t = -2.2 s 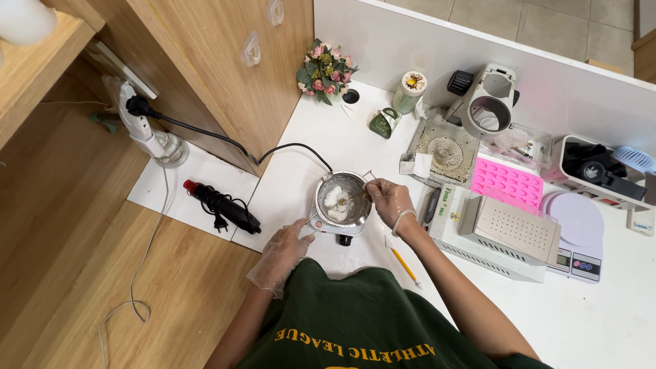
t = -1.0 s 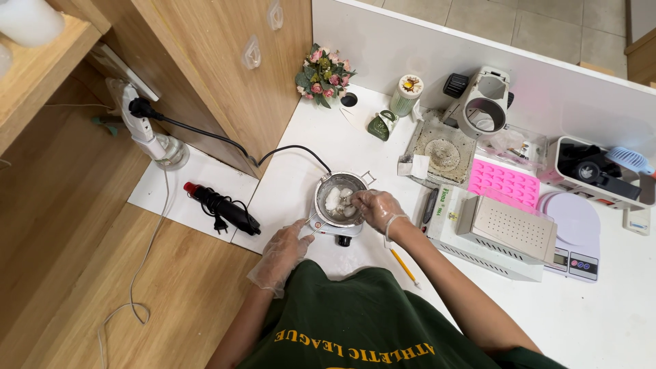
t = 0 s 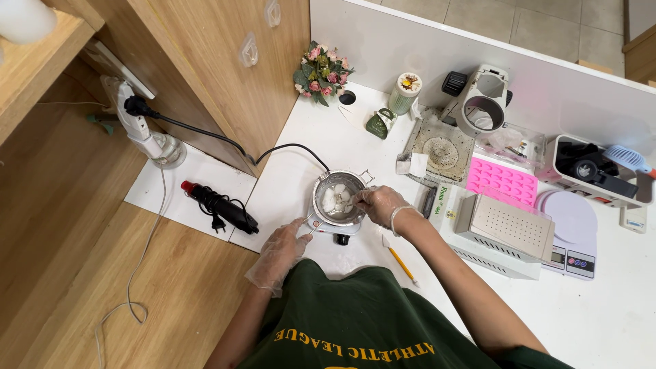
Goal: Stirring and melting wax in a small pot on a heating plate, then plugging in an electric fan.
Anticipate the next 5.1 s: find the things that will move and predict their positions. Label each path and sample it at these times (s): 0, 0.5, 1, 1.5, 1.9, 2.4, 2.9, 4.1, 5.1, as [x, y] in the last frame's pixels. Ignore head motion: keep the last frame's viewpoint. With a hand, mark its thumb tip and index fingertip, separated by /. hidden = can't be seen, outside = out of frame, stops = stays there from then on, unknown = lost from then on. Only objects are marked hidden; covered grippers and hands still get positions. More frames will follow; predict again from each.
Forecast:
right hand: [359, 205]/[355, 202] [359, 191]/[359, 188] [357, 193]/[357, 189] [350, 196]/[346, 190] [348, 198]/[344, 196] [369, 187]/[365, 190] [364, 199]/[360, 195] [369, 190]/[366, 193] [356, 202]/[353, 196]

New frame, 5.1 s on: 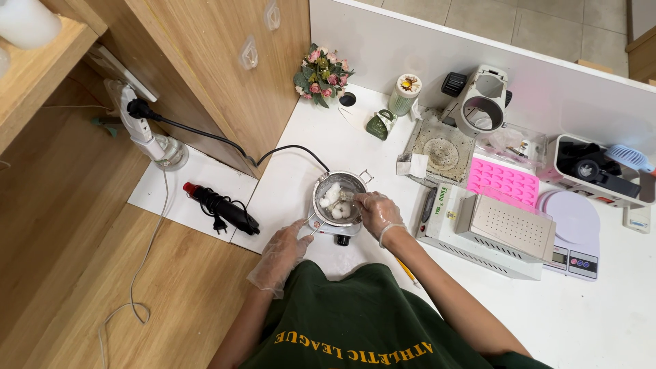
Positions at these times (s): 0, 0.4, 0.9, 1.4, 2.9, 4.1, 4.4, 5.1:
right hand: [357, 204]/[354, 198] [354, 197]/[352, 193] [355, 211]/[350, 205] [368, 192]/[365, 189] [371, 190]/[369, 191] [358, 209]/[355, 204] [354, 208]/[354, 207] [360, 207]/[357, 202]

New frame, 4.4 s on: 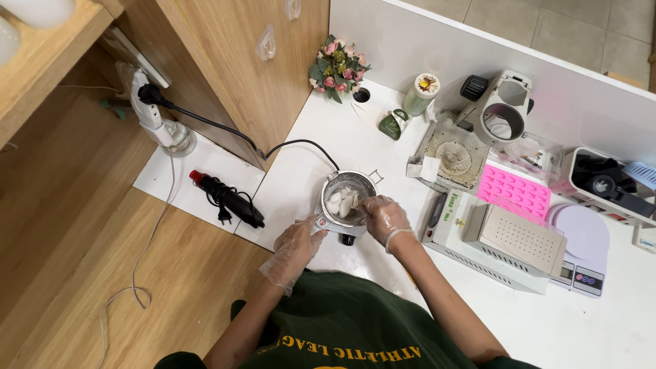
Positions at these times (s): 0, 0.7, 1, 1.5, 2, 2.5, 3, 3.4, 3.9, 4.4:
thin metal stirring spoon: [358, 206] [360, 208] [357, 203] [359, 212] [371, 203] [362, 196] [368, 196] [361, 201] [352, 198] [363, 198]
right hand: [362, 209]/[362, 207] [369, 208]/[367, 203] [365, 207]/[365, 204] [366, 214]/[362, 209] [378, 203]/[378, 198] [375, 197]/[371, 195] [380, 198]/[378, 196] [376, 200]/[369, 199] [363, 200]/[359, 194] [376, 194]/[370, 195]

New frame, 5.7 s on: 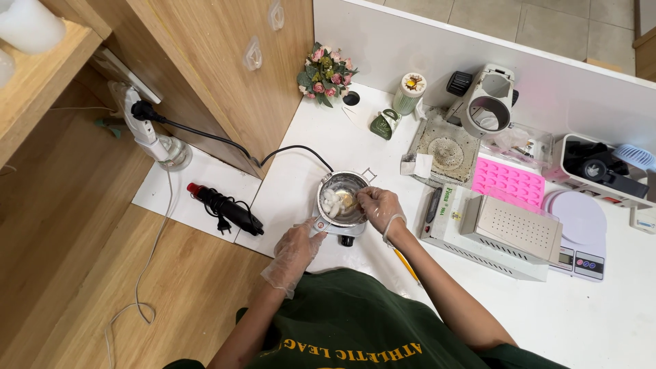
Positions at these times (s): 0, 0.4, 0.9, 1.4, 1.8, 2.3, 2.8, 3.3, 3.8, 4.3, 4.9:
thin metal stirring spoon: [353, 196] [344, 195] [348, 207] [344, 201] [345, 201] [346, 201] [344, 202] [344, 201] [355, 195] [362, 198] [361, 221]
right hand: [360, 195]/[356, 197] [358, 192]/[353, 191] [354, 208]/[353, 206] [354, 200]/[352, 200] [356, 198]/[354, 200] [354, 202]/[354, 204] [352, 202]/[353, 202] [352, 195]/[352, 197] [368, 196]/[365, 195] [377, 196]/[372, 195] [373, 234]/[369, 230]

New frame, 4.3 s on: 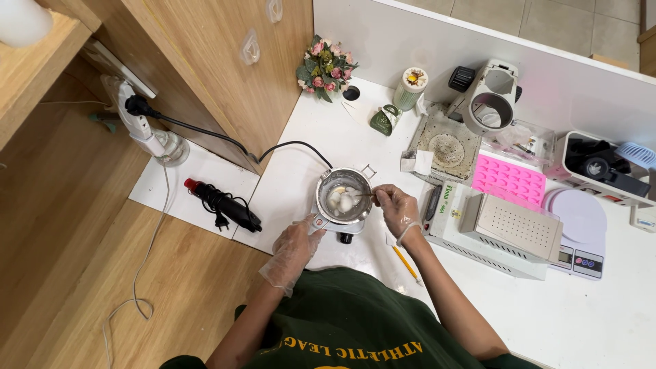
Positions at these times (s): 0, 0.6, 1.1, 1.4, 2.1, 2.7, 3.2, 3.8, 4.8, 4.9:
thin metal stirring spoon: [363, 195] [362, 218] [355, 206] [351, 205] [348, 208] [353, 206] [351, 200] [364, 200] [353, 205] [352, 206]
right hand: [378, 193]/[373, 192] [374, 232]/[370, 228] [365, 208]/[362, 206] [358, 206]/[358, 203] [357, 208]/[357, 207] [362, 206]/[361, 204] [355, 197]/[357, 199] [375, 195]/[370, 195] [361, 205]/[360, 203] [360, 206]/[360, 204]

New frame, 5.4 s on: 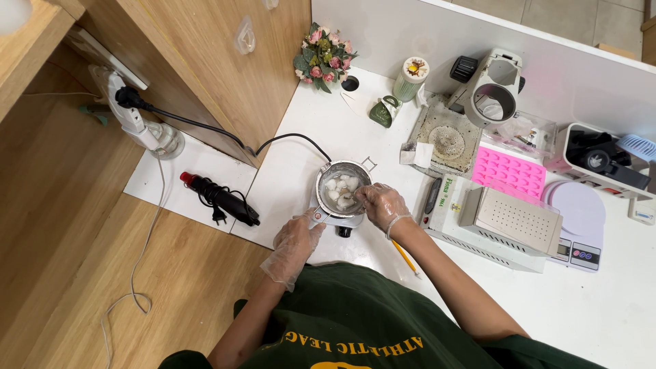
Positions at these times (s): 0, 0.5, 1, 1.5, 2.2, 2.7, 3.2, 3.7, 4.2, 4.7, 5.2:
thin metal stirring spoon: [352, 196] [364, 196] [355, 192] [363, 184] [377, 181] [369, 181] [373, 185] [359, 201] [356, 200] [361, 196] [363, 200]
right hand: [359, 195]/[359, 194] [371, 189]/[369, 190] [361, 197]/[359, 198] [371, 179]/[367, 181] [398, 174]/[392, 178] [385, 182]/[379, 180] [391, 184]/[387, 182] [370, 202]/[366, 200] [366, 204]/[364, 201] [379, 189]/[376, 193] [375, 199]/[373, 195]

